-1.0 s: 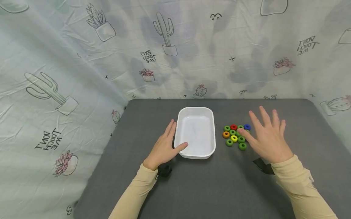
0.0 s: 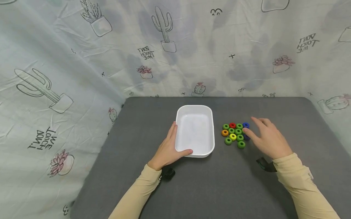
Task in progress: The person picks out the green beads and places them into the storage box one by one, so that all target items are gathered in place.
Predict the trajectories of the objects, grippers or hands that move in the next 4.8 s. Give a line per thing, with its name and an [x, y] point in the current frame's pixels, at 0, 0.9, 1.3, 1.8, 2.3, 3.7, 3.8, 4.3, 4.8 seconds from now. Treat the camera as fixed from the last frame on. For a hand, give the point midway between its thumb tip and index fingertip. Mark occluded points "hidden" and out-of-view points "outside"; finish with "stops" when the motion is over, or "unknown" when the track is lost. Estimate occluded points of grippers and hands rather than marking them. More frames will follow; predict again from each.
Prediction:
green bead: [241, 144] [241, 144] [241, 144] [241, 145] [240, 145] [200, 117] [197, 116] [188, 113] [184, 116]
right hand: [247, 124] [240, 144] [239, 146] [240, 147] [239, 147] [198, 119] [195, 118] [186, 114] [182, 117]

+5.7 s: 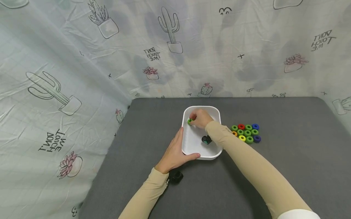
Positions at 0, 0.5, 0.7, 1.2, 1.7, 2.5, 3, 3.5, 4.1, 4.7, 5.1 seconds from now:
right hand: [189, 122] [189, 121] [189, 120] [192, 117] [196, 117] [213, 126] [225, 132] [234, 137] [235, 142] [234, 145] [233, 149]

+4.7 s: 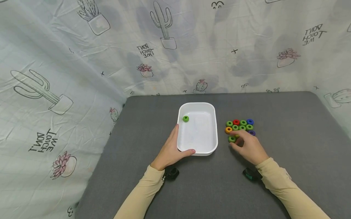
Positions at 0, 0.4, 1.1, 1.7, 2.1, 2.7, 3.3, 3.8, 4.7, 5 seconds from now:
green bead: [232, 139] [232, 142] [231, 143] [231, 142] [231, 137] [217, 124] [206, 115] [195, 110] [193, 115] [193, 117]
right hand: [229, 140] [228, 144] [229, 144] [229, 143] [229, 138] [216, 125] [204, 116] [193, 111] [190, 116] [190, 118]

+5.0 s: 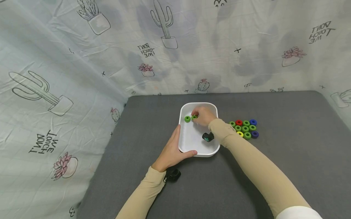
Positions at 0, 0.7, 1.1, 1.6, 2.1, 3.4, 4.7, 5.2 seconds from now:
right hand: [191, 118] [192, 118] [192, 114] [191, 113] [199, 115] [239, 128] [245, 137] [244, 140]

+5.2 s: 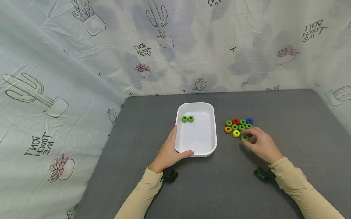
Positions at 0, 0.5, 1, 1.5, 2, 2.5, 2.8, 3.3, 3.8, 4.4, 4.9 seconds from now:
green bead: [245, 138] [244, 141] [244, 141] [243, 141] [242, 142] [240, 142] [238, 141] [232, 138] [217, 131] [198, 121] [190, 115]
right hand: [241, 138] [241, 142] [241, 142] [241, 143] [240, 143] [238, 144] [237, 142] [230, 139] [216, 132] [196, 122] [188, 116]

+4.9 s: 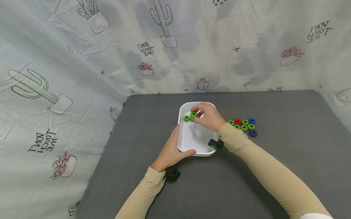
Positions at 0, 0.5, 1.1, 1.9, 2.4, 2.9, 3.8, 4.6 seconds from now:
green bead: [194, 114] [188, 116] [187, 122] stops
right hand: [191, 115] [185, 117] [184, 122] [186, 120] [188, 119] [193, 120] [217, 128] [237, 129]

